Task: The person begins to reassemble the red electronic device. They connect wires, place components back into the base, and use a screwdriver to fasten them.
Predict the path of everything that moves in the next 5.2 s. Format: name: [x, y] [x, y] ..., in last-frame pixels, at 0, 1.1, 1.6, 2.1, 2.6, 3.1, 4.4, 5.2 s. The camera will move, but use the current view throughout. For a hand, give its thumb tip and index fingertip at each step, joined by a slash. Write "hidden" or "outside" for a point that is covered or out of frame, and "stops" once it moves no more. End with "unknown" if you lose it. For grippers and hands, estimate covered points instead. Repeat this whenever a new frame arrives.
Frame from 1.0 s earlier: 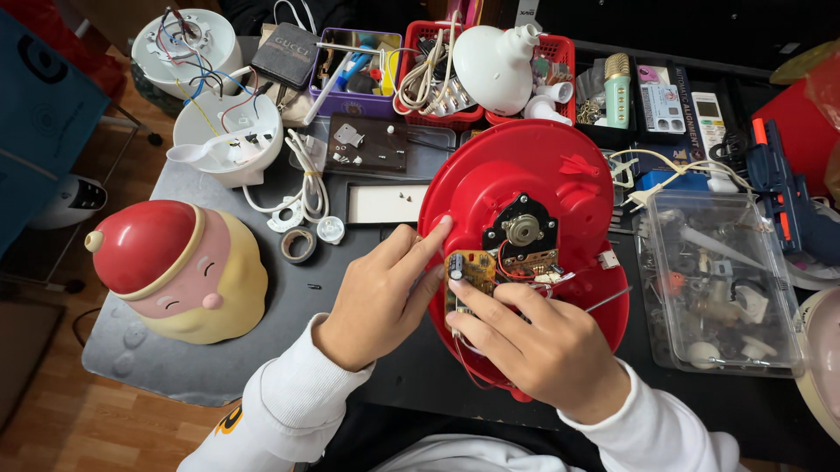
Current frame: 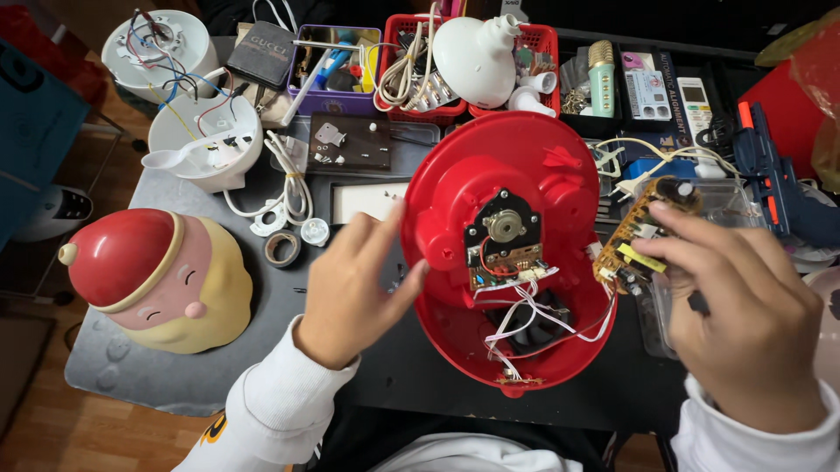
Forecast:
red plastic housing cover with motor: [500, 199] [455, 190] [469, 200] [452, 183] [459, 192] [462, 196] [479, 220] [489, 215]
brown power circuit board: [643, 236] [533, 315] [520, 304] [542, 297] [539, 297] [569, 313] stops
small green circuit board with white cable: hidden hidden hidden hidden hidden hidden [768, 284] [643, 336]
left hand: [424, 264]/[402, 201] [379, 270]/[376, 262] [388, 275]/[391, 269] [368, 252]/[376, 249] [375, 254]/[383, 249] [387, 264]/[387, 258] [385, 261]/[380, 255] [434, 262]/[425, 218]
right hand: [697, 247]/[643, 243] [555, 310]/[526, 294] [509, 302]/[513, 289] [547, 274]/[530, 275] [515, 302]/[502, 296] [483, 341]/[471, 309] [740, 264]/[751, 267] [657, 351]/[633, 333]

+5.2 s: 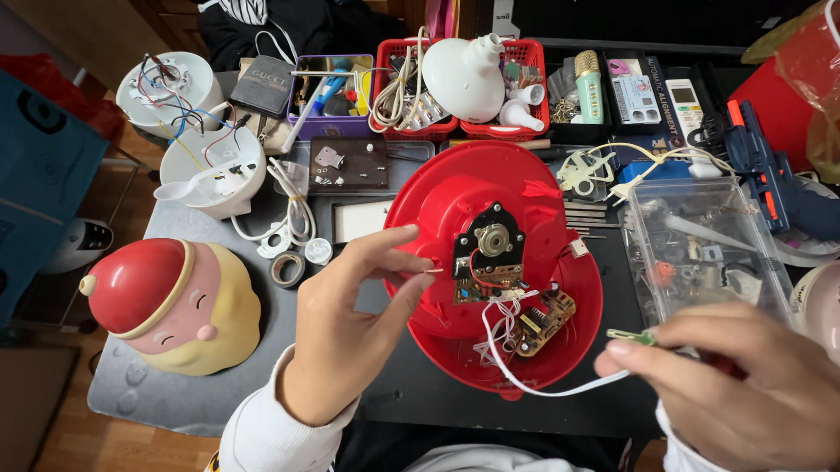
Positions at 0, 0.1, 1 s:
small green circuit board with white cable: [633, 338] [607, 327] [483, 302]
left hand: [425, 275]/[412, 234] [428, 278]/[412, 251] [434, 249]/[443, 241]
right hand: [649, 352]/[621, 335] [622, 341]/[598, 342] [508, 329]/[506, 320]

